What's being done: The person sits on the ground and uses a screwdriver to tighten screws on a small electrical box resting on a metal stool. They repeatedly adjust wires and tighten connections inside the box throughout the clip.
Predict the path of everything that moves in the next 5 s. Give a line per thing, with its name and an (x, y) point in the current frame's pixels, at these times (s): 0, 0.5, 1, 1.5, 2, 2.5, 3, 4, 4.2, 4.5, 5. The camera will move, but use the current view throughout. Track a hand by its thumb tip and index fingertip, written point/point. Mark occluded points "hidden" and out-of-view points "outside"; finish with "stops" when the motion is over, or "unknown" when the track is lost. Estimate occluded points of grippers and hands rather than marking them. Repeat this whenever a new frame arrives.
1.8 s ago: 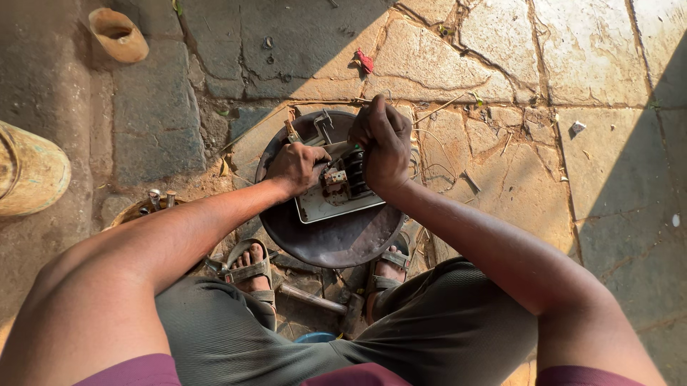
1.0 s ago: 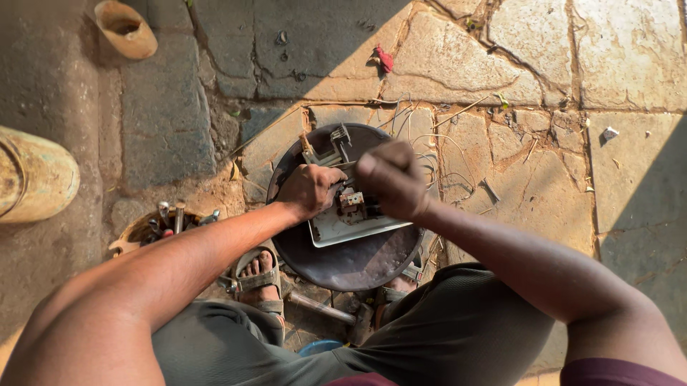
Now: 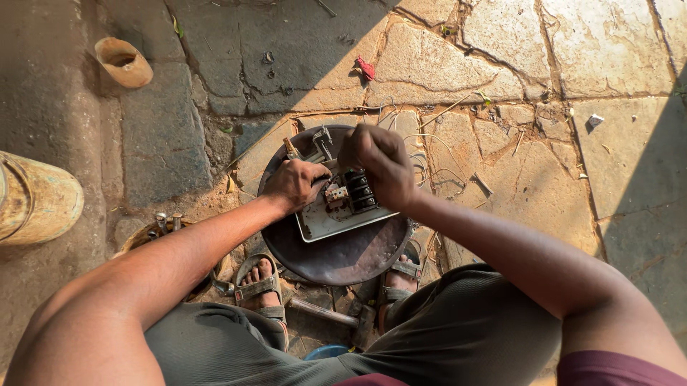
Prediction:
green-handled screwdriver: (343, 163) (340, 165) (334, 164) (328, 162) (345, 158) (348, 158) (376, 160) (363, 178) (357, 179) (356, 177) (344, 187)
left hand: (326, 185)/(329, 173) (327, 182)/(326, 174) (325, 179)/(322, 172) (327, 178)/(325, 173) (328, 182)/(329, 173) (325, 176)/(323, 173) (313, 179)/(314, 171) (335, 212)/(325, 220) stops
right hand: (362, 140)/(360, 161) (335, 146)/(361, 175) (334, 157)/(335, 151) (333, 152)/(329, 150) (347, 164)/(337, 141) (345, 169)/(341, 141) (381, 165)/(379, 140) (347, 187)/(348, 155) (341, 186)/(341, 155) (341, 184)/(340, 154) (324, 201)/(327, 176)

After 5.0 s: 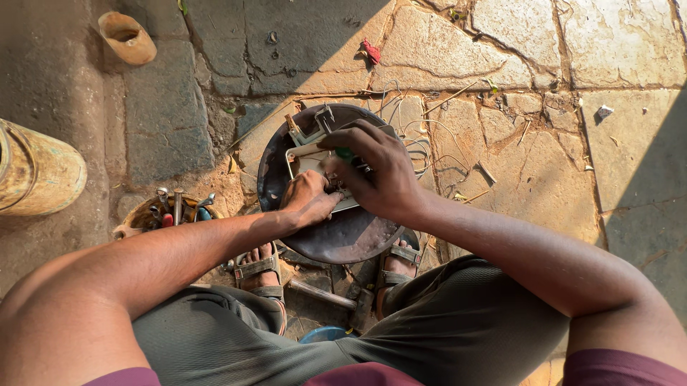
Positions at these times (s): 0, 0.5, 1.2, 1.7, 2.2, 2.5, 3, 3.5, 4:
green-handled screwdriver: (343, 155) (341, 159) (338, 162) (345, 138) (345, 162) (345, 170) (352, 160) (354, 156) (384, 131)
left hand: (340, 194)/(329, 198) (338, 196)/(326, 197) (338, 196)/(323, 205) (338, 196)/(323, 205) (335, 196)/(325, 198) (335, 197)/(326, 198) (326, 201)/(319, 205) (313, 186)/(306, 185) (317, 165)/(329, 151)
right hand: (323, 169)/(327, 144) (311, 158)/(318, 157) (334, 136)/(334, 153) (332, 143)/(330, 147) (325, 187)/(319, 157) (335, 184)/(322, 160) (341, 176)/(330, 148) (348, 166)/(335, 138) (381, 140)/(377, 113)

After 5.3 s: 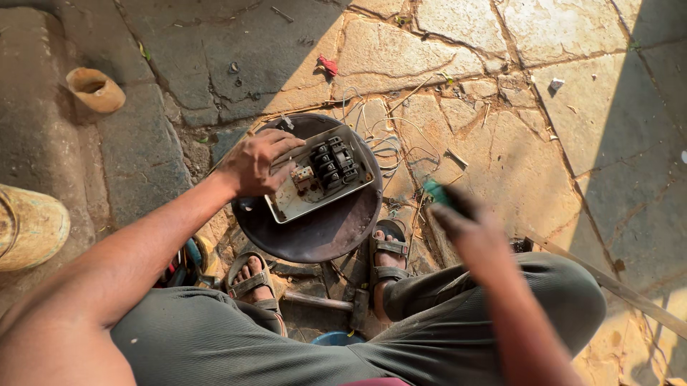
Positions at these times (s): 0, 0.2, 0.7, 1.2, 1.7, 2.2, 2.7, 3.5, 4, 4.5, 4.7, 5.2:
green-handled screwdriver: (432, 190) (370, 225) (355, 224) (343, 230) (333, 221) (334, 220) (345, 213) (340, 213) (417, 175) (390, 209) (367, 247) (363, 161)
left hand: (292, 169)/(299, 143) (307, 211)/(313, 147) (303, 228)/(303, 147) (300, 230)/(300, 148) (303, 229)/(302, 145) (304, 229)/(304, 146) (303, 229)/(303, 148) (305, 224)/(299, 145) (312, 190)/(306, 139) (266, 131)/(257, 120) (278, 133)/(268, 124) (305, 132)/(303, 125)
right hand: (432, 199)/(436, 180) (371, 233)/(378, 226) (356, 235)/(362, 222) (343, 246)/(346, 223) (336, 243)/(344, 222) (336, 235)/(342, 220) (351, 226)/(350, 215) (345, 233)/(347, 217) (413, 182)/(418, 169) (389, 219)/(385, 209) (383, 272)/(374, 267) (366, 183)/(374, 171)

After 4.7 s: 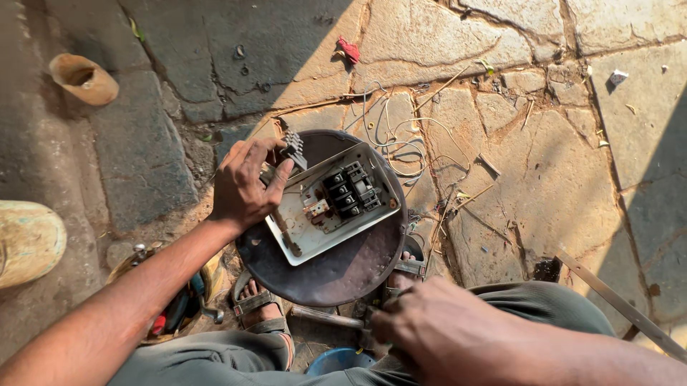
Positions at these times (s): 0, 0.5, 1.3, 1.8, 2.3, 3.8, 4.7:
green-handled screwdriver: (389, 311) (395, 231) (363, 134) (364, 143) (376, 162) (376, 153) (360, 177)
left hand: (289, 161)/(277, 149) (322, 170)/(319, 157) (339, 169)/(361, 147) (348, 173)/(360, 155) (346, 174)/(353, 165) (290, 185)/(295, 184) (308, 177)/(296, 175)
right hand: (407, 349)/(396, 338) (397, 268)/(407, 246) (356, 154)/(352, 109) (355, 164)/(361, 128) (353, 165)/(365, 179) (367, 166)/(371, 132) (360, 186)/(360, 164)

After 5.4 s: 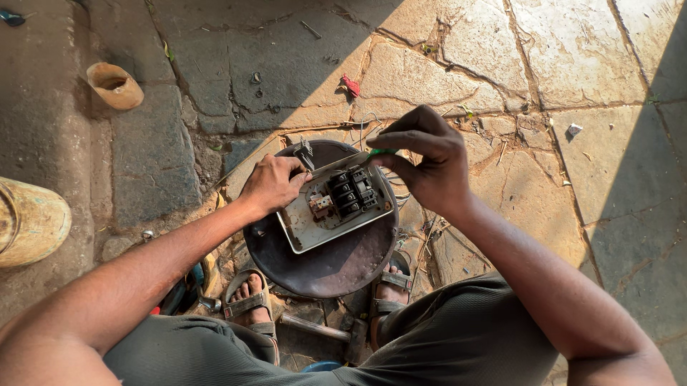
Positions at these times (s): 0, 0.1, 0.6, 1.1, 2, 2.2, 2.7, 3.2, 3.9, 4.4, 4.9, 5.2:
bent white wire: hidden (310, 181) (307, 177) (312, 169) (325, 174) (331, 168) (314, 173) (280, 190) (260, 218) (271, 251) (265, 256) (265, 256)
left hand: (309, 176)/(301, 177) (310, 176)/(300, 178) (300, 175)/(292, 179) (278, 172)/(282, 174) (308, 193)/(301, 193) (310, 193)/(310, 190) (326, 170)/(317, 155) (291, 181)/(289, 178) (264, 202)/(250, 207) (270, 241)/(261, 246) (280, 192)/(276, 193) (293, 192)/(290, 193)
right hand: (372, 163)/(371, 142) (374, 158)/(370, 141) (372, 156)/(370, 138) (375, 156)/(375, 135) (372, 155)/(371, 135) (371, 156)/(364, 138) (369, 159)/(364, 136) (369, 157)/(367, 135) (382, 150)/(380, 130) (390, 148)/(388, 129) (384, 151)/(382, 130) (382, 157)/(382, 136)

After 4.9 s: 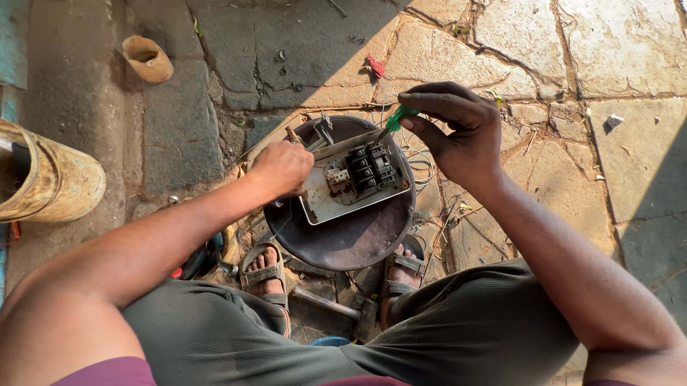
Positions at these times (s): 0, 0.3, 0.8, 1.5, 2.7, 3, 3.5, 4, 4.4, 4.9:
green-handled screwdriver: (394, 122) (394, 124) (398, 125) (403, 120) (399, 149) (412, 153) (408, 159) stops
left hand: (299, 167)/(295, 168) (311, 168)/(308, 170) (307, 165)/(305, 166) (275, 162)/(263, 149) (389, 182)/(395, 167) (390, 178)/(395, 169) (378, 177)/(391, 163) (375, 175)/(388, 175) (371, 176)/(373, 177) (397, 183)/(400, 172)
right hand: (404, 121)/(403, 98) (402, 127)/(403, 104) (407, 129)/(405, 107) (406, 128)/(410, 100) (396, 161)/(387, 129) (398, 167)/(400, 131) (395, 172)/(400, 146) (403, 152)/(396, 166) (372, 153)/(381, 177) (395, 173)/(397, 154)

